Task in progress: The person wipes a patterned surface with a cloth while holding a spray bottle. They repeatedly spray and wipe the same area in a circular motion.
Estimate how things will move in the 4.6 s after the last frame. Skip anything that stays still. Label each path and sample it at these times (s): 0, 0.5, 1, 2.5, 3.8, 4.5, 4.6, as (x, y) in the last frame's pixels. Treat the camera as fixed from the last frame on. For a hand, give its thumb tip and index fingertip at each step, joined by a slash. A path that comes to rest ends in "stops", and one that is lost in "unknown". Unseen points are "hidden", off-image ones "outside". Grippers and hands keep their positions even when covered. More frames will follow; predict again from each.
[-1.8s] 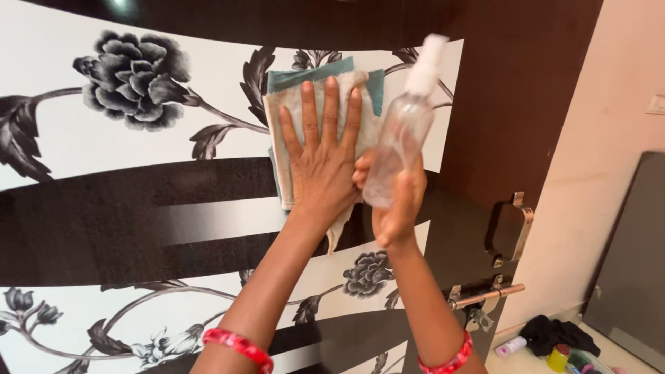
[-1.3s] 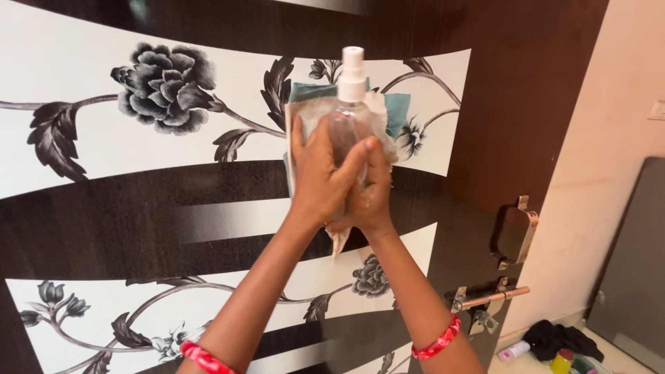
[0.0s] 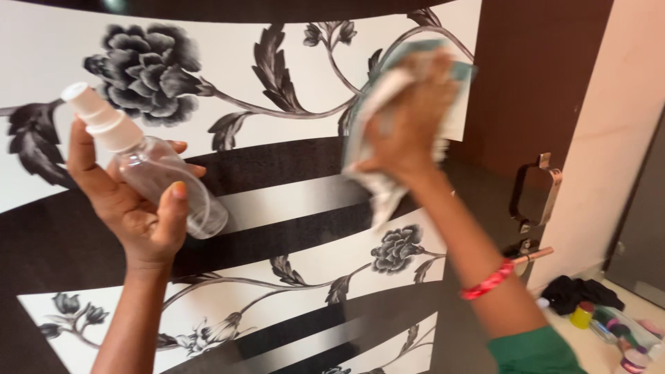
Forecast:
clear spray bottle with white nozzle: (156, 171) (166, 176) (165, 173) (154, 186) (178, 213) stops
teal and off-white cleaning cloth: (400, 127) (410, 86) (388, 150) (296, 121) (459, 94) (293, 217) (328, 193)
left hand: (182, 179)/(82, 135) (188, 187)/(109, 139) (191, 185)/(112, 142) (175, 199)/(123, 152) (201, 225)/(151, 178) (196, 228)/(151, 185) (196, 228)/(141, 185)
right hand: (347, 128)/(404, 59) (387, 75)/(399, 18) (328, 133)/(344, 79) (267, 142)/(275, 79) (402, 100)/(468, 33) (260, 247)/(270, 197) (292, 212)/(309, 165)

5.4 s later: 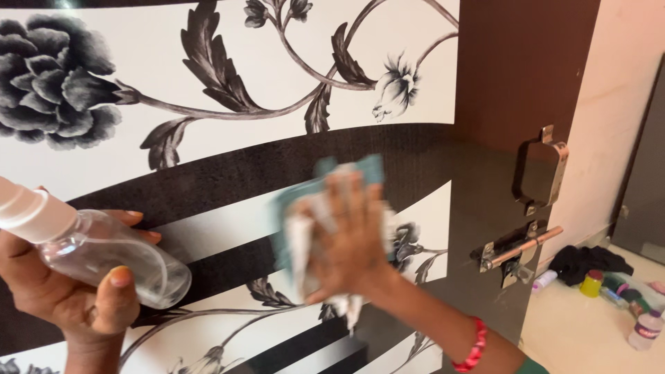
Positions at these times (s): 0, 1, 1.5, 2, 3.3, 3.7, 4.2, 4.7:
clear spray bottle with white nozzle: (96, 247) (107, 249) (123, 284) (123, 277) (110, 279) (108, 282) (101, 285) (112, 280)
teal and off-white cleaning cloth: (335, 237) (324, 247) (407, 157) (391, 234) (257, 242) (399, 174) (280, 279) (389, 140)
left hand: (123, 264)/(39, 214) (148, 251)/(71, 201) (156, 289)/(101, 226) (162, 274)/(108, 220) (150, 282)/(93, 227) (151, 280)/(96, 225) (146, 279)/(88, 226) (158, 283)/(93, 232)
right hand: (290, 294)/(310, 203) (286, 308)/(303, 224) (362, 171)/(398, 104) (339, 272)/(403, 193) (225, 269)/(220, 213) (352, 204)/(397, 123) (239, 334)/(253, 251) (345, 141)/(383, 81)

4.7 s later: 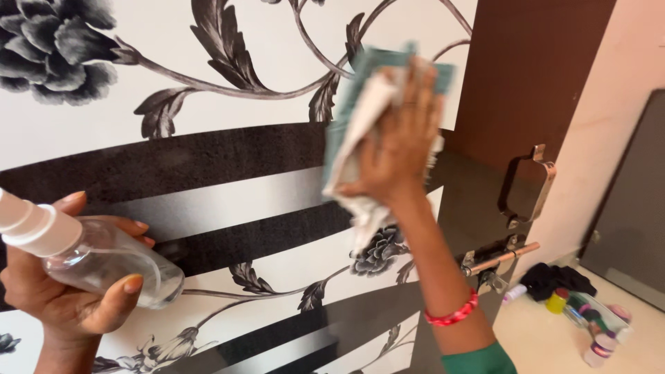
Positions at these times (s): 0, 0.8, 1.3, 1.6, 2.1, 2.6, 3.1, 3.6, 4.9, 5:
clear spray bottle with white nozzle: (91, 257) (70, 265) (72, 259) (73, 259) (59, 256) (72, 256) (65, 259) (60, 262) (49, 266) (47, 264)
teal and off-white cleaning cloth: (389, 135) (268, 230) (402, 138) (322, 200) (366, 35) (389, 158) (302, 70) (380, 147) (109, 114) (72, 153)
left hand: (142, 263)/(74, 204) (120, 266)/(62, 198) (115, 262)/(64, 195) (114, 266)/(63, 196) (106, 259)/(47, 188) (114, 262)/(61, 193) (111, 260)/(54, 191) (105, 268)/(45, 200) (83, 282)/(7, 205) (81, 281)/(9, 206)
right hand: (345, 133)/(389, 75) (230, 256)/(231, 197) (363, 172)/(438, 92) (282, 259)/(303, 171) (332, 29)/outside (334, 213)/(387, 116) (265, 93)/(257, 22) (332, 188)/(348, 110) (117, 124)/(23, 79) (56, 200)/outside

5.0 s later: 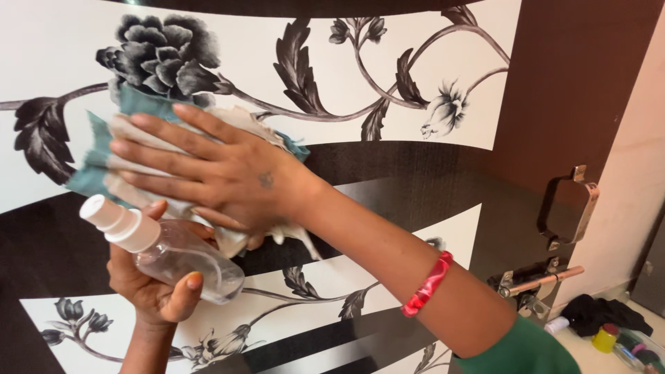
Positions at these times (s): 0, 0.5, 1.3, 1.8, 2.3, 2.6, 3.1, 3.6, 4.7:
clear spray bottle with white nozzle: (169, 255) (165, 251) (166, 253) (178, 248) (180, 246) (182, 254) (173, 255) (173, 271) (171, 257)
teal and off-white cleaning cloth: (192, 166) (416, 67) (454, 95) (293, 114) (525, 97) (484, 138) (271, 199) (465, 176) (447, 75)
left hand: (194, 271)/(144, 206) (193, 262)/(143, 209) (196, 260)/(160, 198) (211, 251)/(170, 197) (210, 258)/(166, 207) (212, 260)/(172, 214) (184, 265)/(178, 238) (198, 269)/(173, 229) (190, 272)/(163, 222)
right hand: (178, 203)/(126, 166) (390, 47)/outside (401, 122)/(446, 54) (270, 142)/(249, 88) (480, 119)/(539, 55) (416, 173)/(493, 106) (246, 225)/(235, 173) (439, 175)/(477, 135) (408, 65)/outside

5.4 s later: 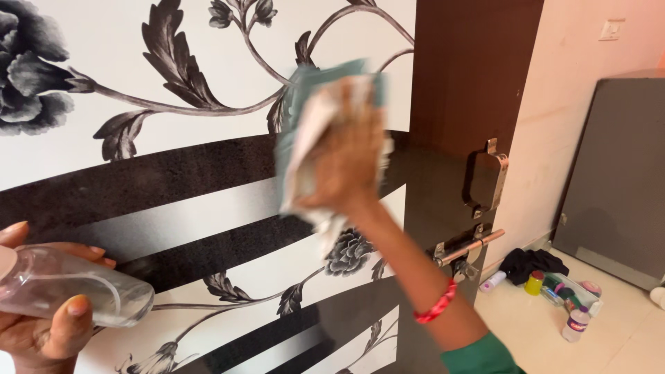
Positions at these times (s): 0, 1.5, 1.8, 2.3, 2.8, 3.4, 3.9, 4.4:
clear spray bottle with white nozzle: (54, 284) (16, 287) (8, 284) (12, 285) (15, 287) (17, 281) (42, 284) (146, 297)
teal and off-white cleaning cloth: (335, 148) (180, 84) (39, 158) (348, 50) (373, 73) (163, 160) (399, 166) (188, 228)
left hand: (89, 286)/(34, 238) (57, 286)/(5, 228) (52, 289)/outside (58, 281)/(2, 226) (54, 287)/(4, 226) (57, 284)/outside (79, 284)/(28, 223) (149, 308)/(117, 243)
right hand: (280, 193)/(317, 101) (162, 160)/(155, 20) (31, 192)/outside (316, 39)/outside (337, 72)/(380, 12) (161, 181)/(131, 128) (358, 180)/(399, 122) (150, 258)/(156, 199)

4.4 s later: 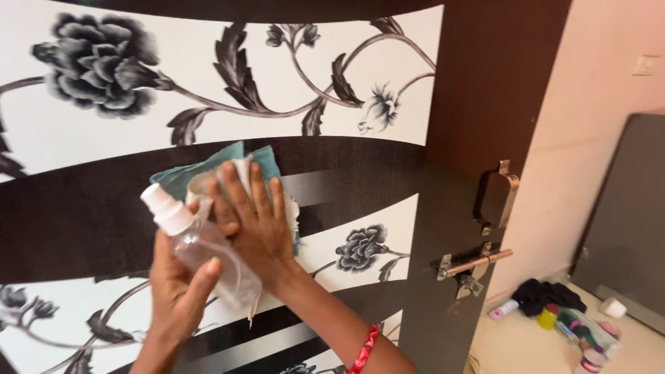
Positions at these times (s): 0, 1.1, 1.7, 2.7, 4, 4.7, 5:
clear spray bottle with white nozzle: (206, 255) (351, 184) (359, 185) (368, 182) (367, 182) (382, 179) (391, 181)
teal and off-white cleaning cloth: (237, 206) (131, 204) (266, 102) (321, 146) (309, 154) (55, 194) (275, 145)
left hand: (210, 261)/(185, 210) (207, 200)/(137, 152) (322, 128)/(310, 67) (356, 181)/(370, 132) (355, 176)/(334, 116) (163, 186)/(60, 148) (333, 163)/(298, 99)
right hand: (204, 228)/(217, 179) (328, 223)/(358, 174) (336, 222)/(366, 174) (340, 217)/(374, 177) (344, 213)/(379, 173) (349, 205)/(396, 182) (341, 220)/(406, 181)

